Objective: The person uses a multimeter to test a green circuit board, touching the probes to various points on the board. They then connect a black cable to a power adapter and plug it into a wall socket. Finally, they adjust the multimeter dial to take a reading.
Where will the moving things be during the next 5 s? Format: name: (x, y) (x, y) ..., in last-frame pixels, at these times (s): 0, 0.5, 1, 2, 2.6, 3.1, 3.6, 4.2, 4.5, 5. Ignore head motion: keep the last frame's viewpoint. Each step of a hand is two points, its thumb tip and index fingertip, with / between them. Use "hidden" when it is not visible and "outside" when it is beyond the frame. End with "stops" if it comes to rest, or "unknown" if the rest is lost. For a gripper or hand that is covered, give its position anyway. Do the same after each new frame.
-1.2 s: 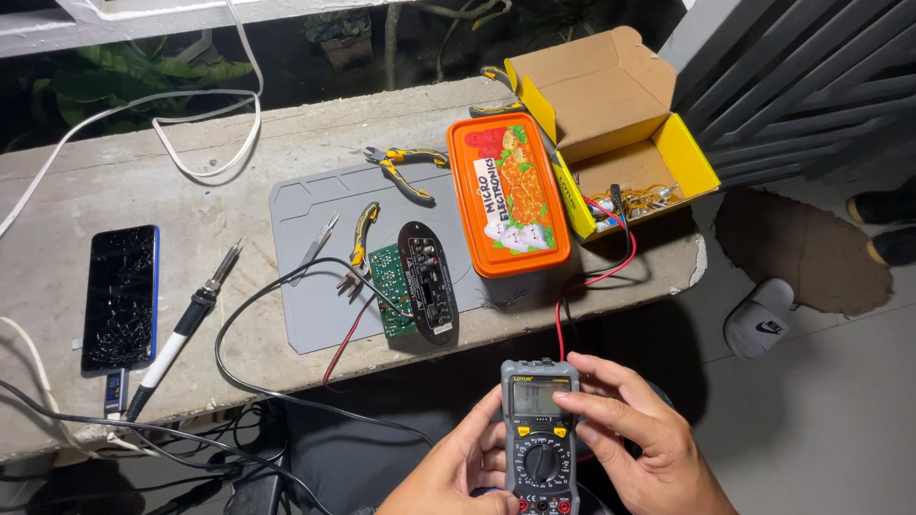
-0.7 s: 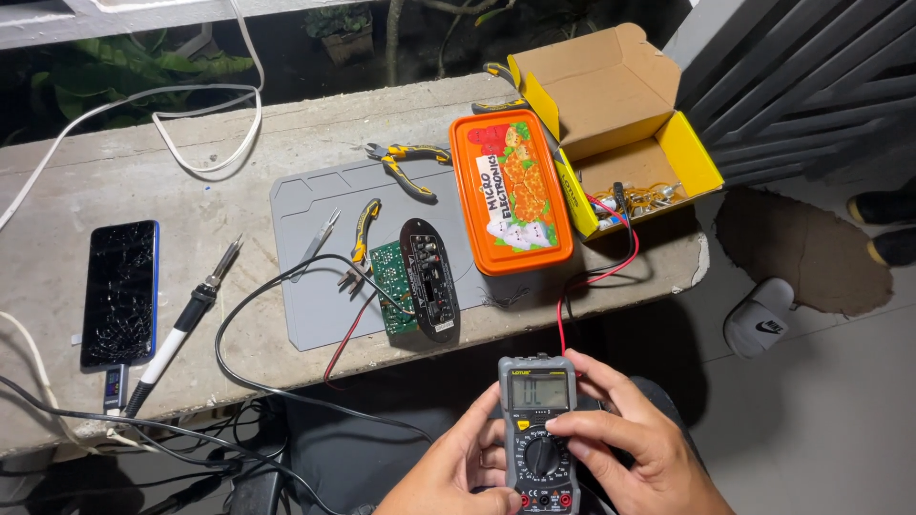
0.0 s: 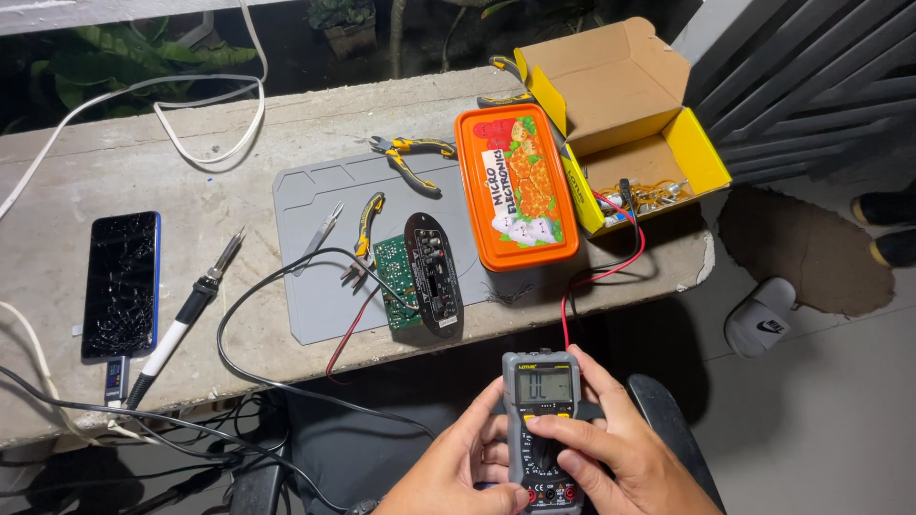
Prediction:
right hand: (567, 453)/(533, 426) (563, 454)/(531, 430) (583, 416)/(599, 341) (544, 433)/(563, 338) (543, 435)/(562, 336) (537, 428)/(561, 339) (540, 425)/(561, 340) (545, 431)/(558, 346) (544, 433)/(558, 347) (545, 440)/(560, 343)

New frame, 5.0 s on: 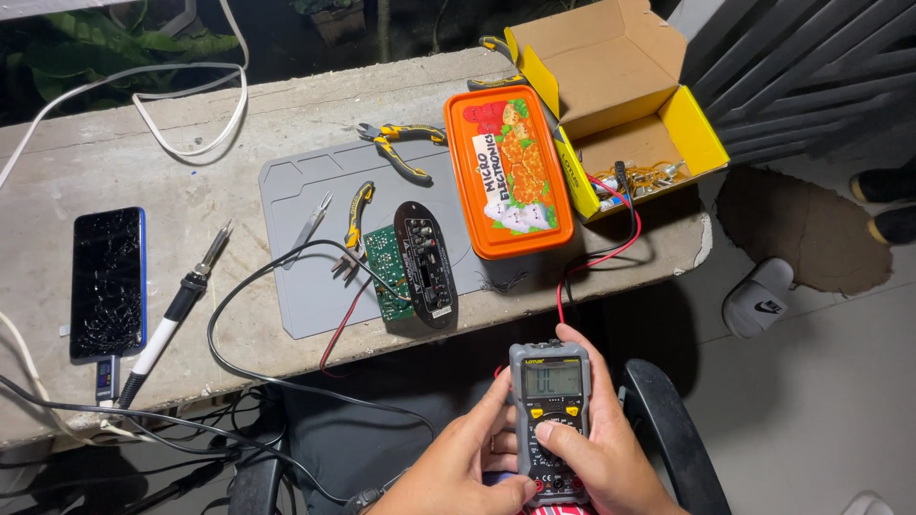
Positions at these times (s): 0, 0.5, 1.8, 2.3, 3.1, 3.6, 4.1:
right hand: (543, 429)/(557, 330) (539, 420)/(553, 336) (564, 413)/(562, 336) stops

